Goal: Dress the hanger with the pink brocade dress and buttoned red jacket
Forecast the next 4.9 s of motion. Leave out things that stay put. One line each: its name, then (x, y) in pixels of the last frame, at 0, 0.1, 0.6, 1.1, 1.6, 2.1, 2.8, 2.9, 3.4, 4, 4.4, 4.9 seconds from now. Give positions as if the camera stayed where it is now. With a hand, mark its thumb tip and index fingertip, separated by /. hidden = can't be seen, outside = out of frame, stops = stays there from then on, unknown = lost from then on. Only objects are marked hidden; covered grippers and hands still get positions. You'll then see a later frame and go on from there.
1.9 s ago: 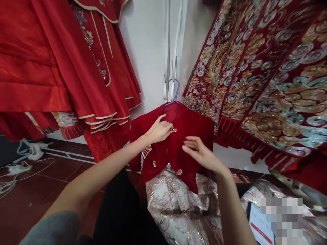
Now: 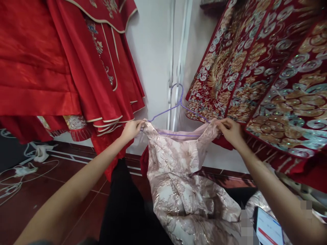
left hand: (143, 124)/(143, 125) (141, 127)/(141, 129) (153, 129)/(155, 130) (150, 120)/(152, 123) (150, 121)/(153, 123) (150, 121)/(153, 123) (152, 122)/(154, 124) (151, 122)/(154, 124) (136, 129)/(135, 129) (134, 128)/(135, 128) (147, 117)/(147, 116) (142, 121)/(141, 120)
right hand: (217, 123)/(218, 124) (222, 127)/(223, 128) (220, 154)/(221, 154) (229, 148)/(229, 150) (225, 142)/(226, 143) (227, 139)/(228, 140) (211, 126)/(209, 123) (205, 124)/(204, 121) stops

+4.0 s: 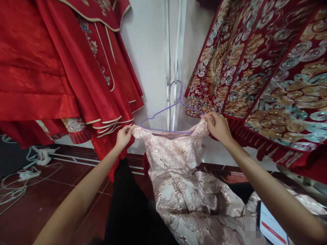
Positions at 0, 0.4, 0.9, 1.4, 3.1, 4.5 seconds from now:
pink brocade dress: (185, 189) (184, 190) (185, 191) (184, 188) (179, 185) (179, 185)
left hand: (134, 128)/(134, 128) (145, 116)/(145, 115) (141, 120)/(140, 120) (147, 121)/(147, 120) (149, 145)/(150, 150) (152, 131)/(152, 131)
right hand: (206, 117)/(205, 118) (206, 117)/(204, 118) (206, 118)/(204, 117) (209, 125)/(208, 124) unknown

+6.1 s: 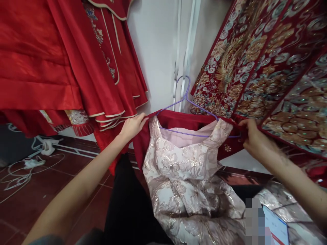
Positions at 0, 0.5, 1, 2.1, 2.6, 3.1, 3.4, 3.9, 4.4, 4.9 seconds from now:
red velvet jacket: (184, 122) (185, 122) (188, 134) (184, 137) (183, 138) stops
left hand: (147, 120)/(145, 118) (157, 116)/(154, 116) (170, 134)/(170, 129) (175, 133)/(175, 131) (174, 135)/(175, 131) (176, 135)/(176, 133) (178, 135)/(176, 133) (178, 136)/(177, 134) (179, 136)/(180, 136) (176, 139)/(176, 135)
right hand: (246, 140)/(239, 126) (243, 135)/(244, 132) (178, 153)/(177, 152) (186, 139)/(183, 140) (182, 133)/(183, 130) (180, 133)/(183, 127) (181, 133)/(184, 127) (179, 134)/(184, 125) (181, 133)/(184, 126) (185, 134)/(186, 126)

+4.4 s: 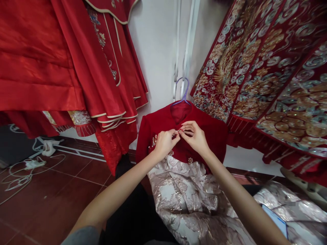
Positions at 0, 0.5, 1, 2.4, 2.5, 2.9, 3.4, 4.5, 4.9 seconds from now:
left hand: (178, 136)/(179, 136) (176, 139)/(176, 135) (177, 136)/(176, 133) (176, 135)/(177, 134) (177, 136)/(178, 135) (169, 148)/(170, 146) unknown
right hand: (181, 133)/(184, 126) (184, 134)/(186, 126) (181, 133)/(183, 124) (179, 133)/(181, 123) (179, 133)/(180, 124) (177, 155)/(177, 147) (166, 153)/(165, 147) (163, 144)/(163, 141) (161, 140)/(160, 138)

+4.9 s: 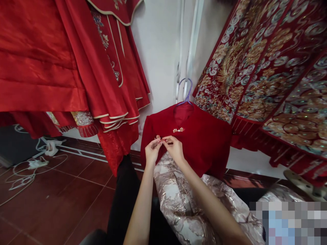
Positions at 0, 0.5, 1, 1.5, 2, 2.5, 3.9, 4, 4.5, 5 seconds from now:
left hand: (162, 143)/(160, 139) (160, 142)/(161, 140) (160, 160)/(158, 148) (164, 161)/(164, 160) (168, 165)/(171, 163) (166, 170)/(163, 163) (162, 167)/(162, 162) (161, 168)/(160, 162) (164, 166)/(163, 163) (167, 165)/(163, 162)
right hand: (164, 141)/(163, 139) (164, 140)/(163, 139) (181, 158)/(177, 159) (182, 166)/(181, 156) (178, 164)/(179, 160) (178, 169)/(177, 165) (167, 162)/(166, 161) (170, 161)/(169, 159) (175, 159)/(174, 159) (168, 164)/(166, 161)

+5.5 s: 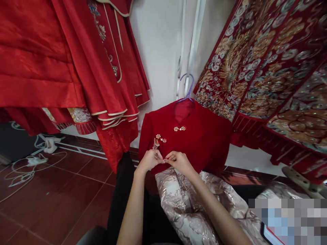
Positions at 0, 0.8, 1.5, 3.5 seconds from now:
red velvet jacket: (184, 137) (185, 137) (189, 138) (194, 121)
left hand: (167, 163)/(162, 161) (162, 140)/(163, 139) (183, 130)/(182, 129) (158, 114)/(155, 117)
right hand: (167, 161)/(166, 159) (172, 171)/(170, 167) (200, 175)/(198, 172) unknown

